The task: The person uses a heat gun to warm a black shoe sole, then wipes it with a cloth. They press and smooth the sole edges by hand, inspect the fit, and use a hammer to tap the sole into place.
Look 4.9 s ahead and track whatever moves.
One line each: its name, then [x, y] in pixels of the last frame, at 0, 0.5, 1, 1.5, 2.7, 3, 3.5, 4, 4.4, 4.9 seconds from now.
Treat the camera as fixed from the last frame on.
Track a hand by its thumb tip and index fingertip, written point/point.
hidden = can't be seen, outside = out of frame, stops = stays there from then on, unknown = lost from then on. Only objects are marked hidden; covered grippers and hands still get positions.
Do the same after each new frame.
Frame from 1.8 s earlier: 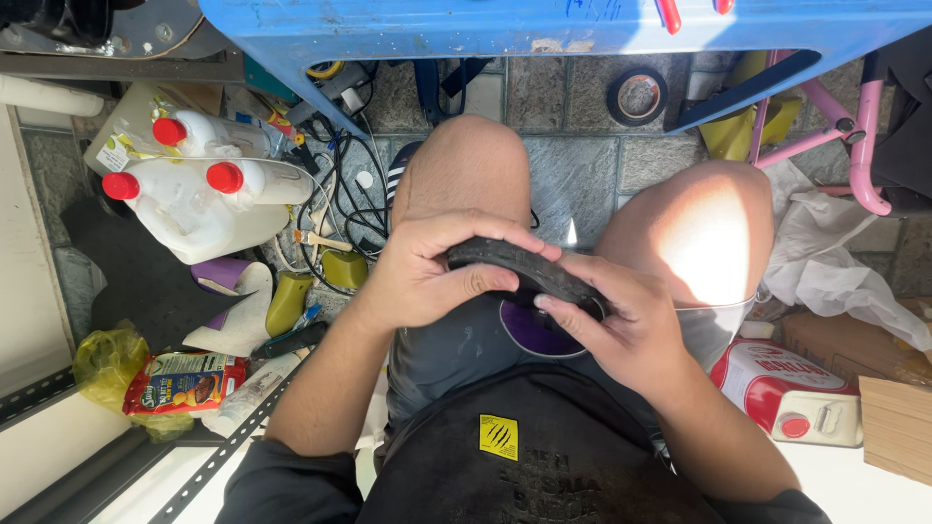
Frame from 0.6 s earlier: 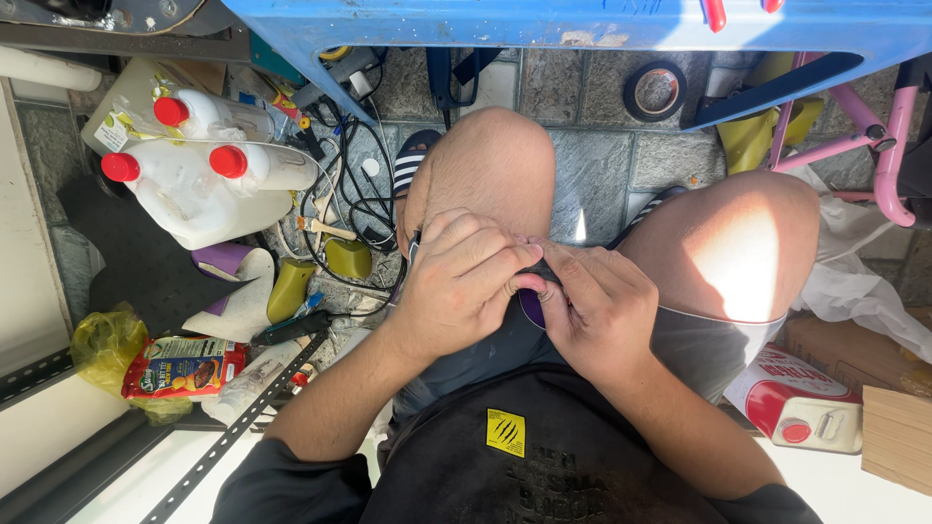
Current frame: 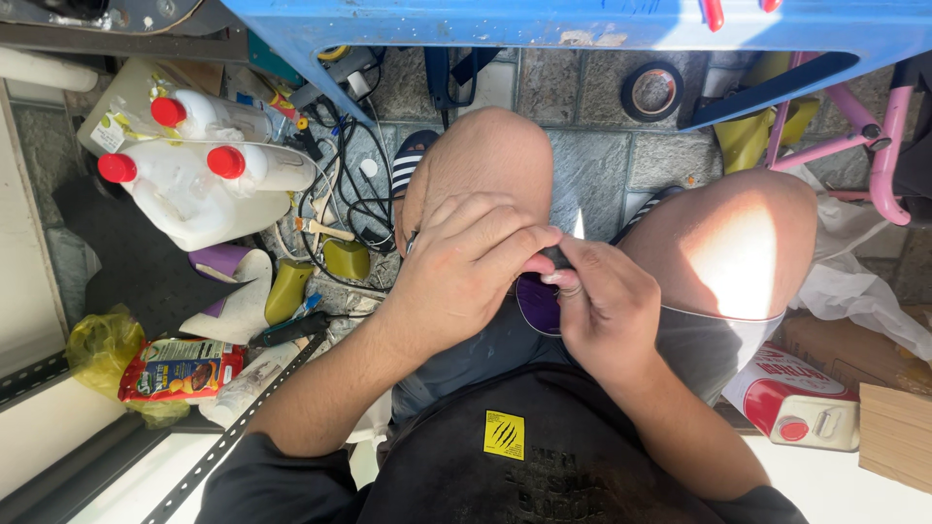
black slide sandal with navy strap: [542, 285] [710, 238] [647, 236] [649, 225] [642, 200] [673, 230] [699, 271] [567, 264] [549, 287] [563, 291]
left hand: [552, 276]/[558, 232] [659, 280]/[664, 236] [640, 262]/[670, 218] [717, 263]/[741, 210] [739, 229]/[780, 200] [750, 253]/[769, 240] [691, 264]/[720, 205] [559, 281]/[580, 233] [526, 265]/[547, 237] [552, 204]/[573, 185]
right hand: [555, 264]/[559, 241] [797, 269]/[814, 188] [727, 280]/[759, 238] [746, 261]/[770, 225] [784, 257]/[814, 236] [836, 269]/[853, 267] [712, 274]/[706, 219] [593, 257]/[589, 225] [557, 282]/[547, 244] [595, 250]/[556, 194]

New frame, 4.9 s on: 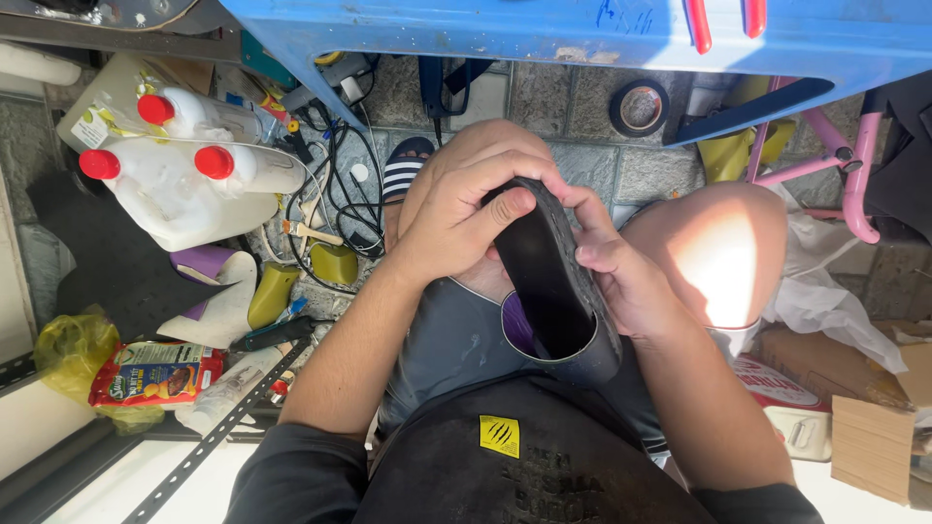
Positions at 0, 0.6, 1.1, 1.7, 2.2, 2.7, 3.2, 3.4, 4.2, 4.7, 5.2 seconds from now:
black slide sandal with navy strap: [553, 287] [545, 286] [559, 292] [564, 292] [556, 255] [548, 258] [549, 265] [541, 266] [553, 262] [593, 262] [606, 253]
left hand: [544, 200]/[564, 183] [570, 253]/[569, 192] [585, 265]/[599, 211] [591, 260]/[606, 212] [573, 282]/[580, 170] [562, 281]/[552, 179] [552, 282]/[562, 207] [535, 264]/[564, 216] [553, 242]/[553, 227] [584, 258]/[604, 239] [600, 245]/[634, 213]
right hand: [584, 248]/[546, 196] [580, 247]/[556, 189] [596, 245]/[554, 212] [602, 229]/[552, 200] [601, 270]/[542, 230] [588, 283]/[539, 217] [580, 263]/[547, 228] [583, 290]/[553, 246] [598, 267]/[603, 233] [654, 267]/[646, 236] [664, 248]/[701, 235]

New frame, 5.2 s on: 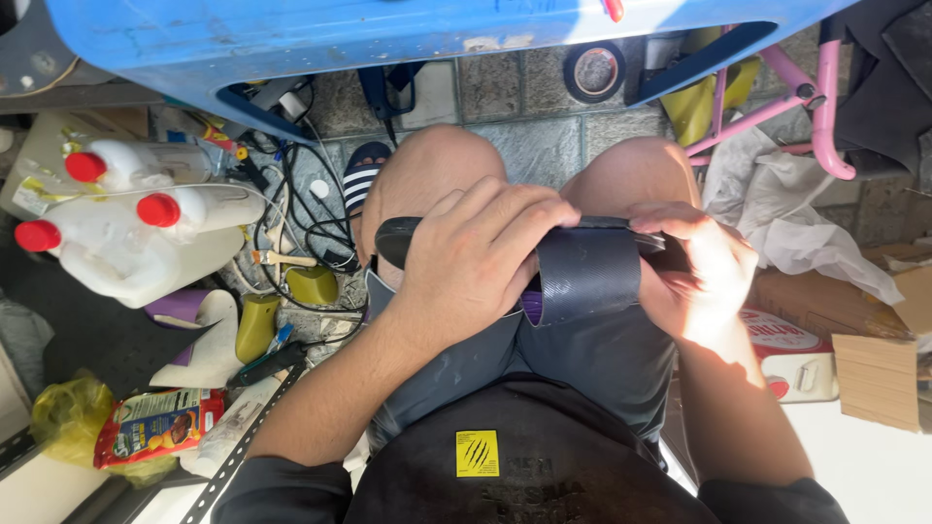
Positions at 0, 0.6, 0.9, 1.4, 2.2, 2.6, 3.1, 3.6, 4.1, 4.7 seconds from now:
black slide sandal with navy strap: [550, 259] [557, 276] [546, 285] [527, 263] [411, 227] [386, 196] [453, 242] [447, 241] [446, 240] [419, 233]
red-handled metal pincers: [615, 9] [615, 9] [615, 9] [615, 9] [615, 9] outside [678, 190] [671, 199] [665, 216] [610, 268]
left hand: [540, 254]/[564, 219] [527, 270]/[557, 245] [527, 276]/[550, 261] [459, 264]/[498, 225] [424, 276]/[373, 273] [419, 247]/[405, 224] [433, 280]/[432, 257] [526, 282]/[518, 256] [526, 280]/[523, 277] [519, 239]/[505, 219]
right hand: [612, 239]/[645, 222] [647, 277]/[631, 243] [635, 272]/[572, 255] [659, 259]/[645, 219] [690, 46]/[693, 35] outside [564, 263]/[617, 190] [563, 272]/[603, 207] [565, 283]/[603, 225] [612, 301]/[590, 256]

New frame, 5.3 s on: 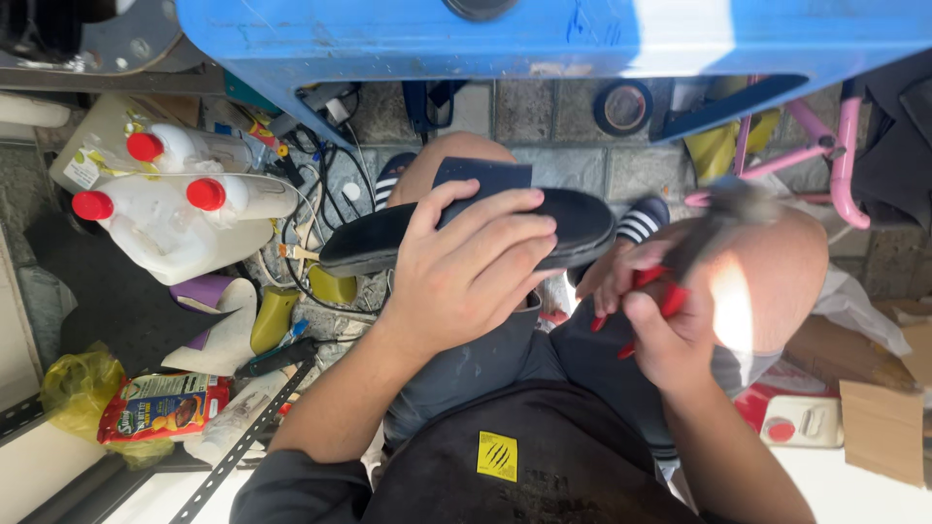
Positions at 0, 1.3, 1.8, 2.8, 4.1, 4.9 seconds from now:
black slide sandal with navy strap: [469, 227] [559, 195] [560, 197] [475, 222] [488, 242] [494, 227]
red-handled metal pincers: [681, 262] [682, 314] [670, 328] [700, 249] [650, 291] [648, 252]
left hand: [545, 264]/[544, 240] [568, 311]/[561, 291] [558, 314]/[556, 299] [479, 265]/[461, 280] [509, 293]/[486, 312] [496, 270]/[480, 276]
right hand: [624, 295]/[636, 259] [580, 311]/[633, 293] [566, 316]/[623, 301] [610, 271]/[650, 242] [549, 284]/[598, 271] [567, 254]/[600, 242]

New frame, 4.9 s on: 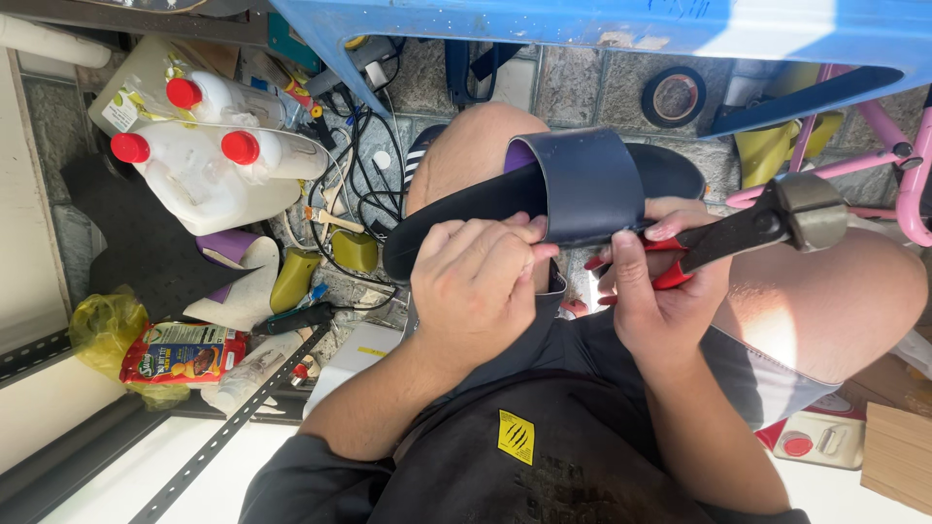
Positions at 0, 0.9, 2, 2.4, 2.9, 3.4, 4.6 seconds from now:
black slide sandal with navy strap: [546, 201] [575, 183] [593, 171] [610, 147] [616, 141] [620, 144] [616, 175]
red-handled metal pincers: [714, 243] [748, 193] [726, 317] [800, 351] [579, 257] [773, 299] [637, 273]
left hand: [544, 246]/[527, 251] [536, 268]/[530, 210] [520, 246]/[524, 195] [532, 232]/[532, 181] [540, 225]/[534, 175] [539, 224]/[528, 175] [541, 251]/[559, 199]
right hand: [619, 237]/[658, 228] [632, 215]/[697, 200] [640, 300]/[623, 282] [672, 340]/[676, 308] [615, 303]/[602, 279] [657, 280]/[642, 267] [585, 275]/[588, 277]

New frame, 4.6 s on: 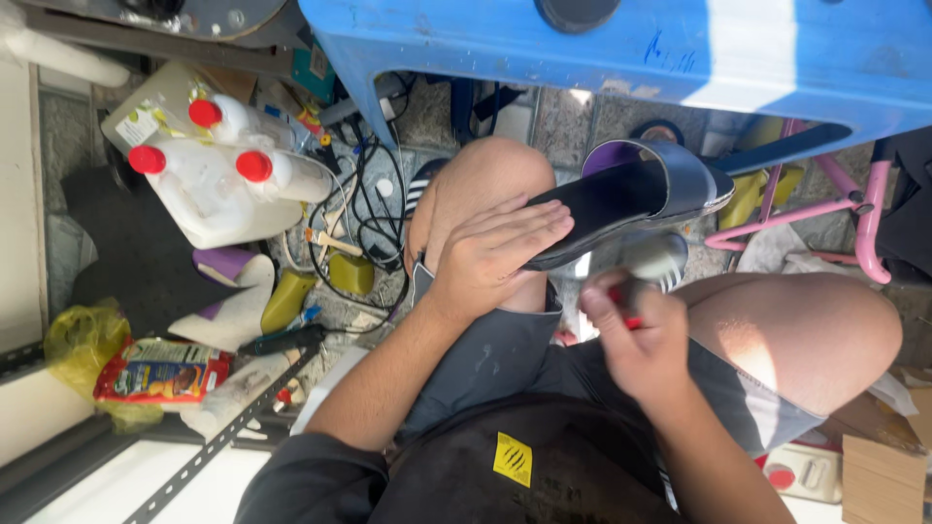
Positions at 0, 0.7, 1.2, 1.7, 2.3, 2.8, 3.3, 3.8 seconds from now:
black slide sandal with navy strap: [619, 201] [595, 222] [588, 182] [612, 178] [618, 190] [602, 215] [595, 212] [606, 217]
red-handled metal pincers: [633, 291] [669, 279] [640, 291] [639, 294] [629, 291] [648, 289] [637, 285] [660, 282]
left hand: [550, 265]/[568, 219] [547, 350]/[543, 280] [553, 258]/[583, 226] [559, 243]/[587, 210] [561, 249]/[591, 220] [540, 287]/[565, 265] [536, 298]/[549, 279] [550, 301]/[561, 275]
right hand: [586, 291]/[589, 294] [614, 275]/[616, 271] [617, 300]/[606, 300] [630, 313]/[623, 285] [609, 305]/[610, 304] [563, 298]/[595, 284] [558, 296]/[591, 274] [579, 297]/[615, 277]

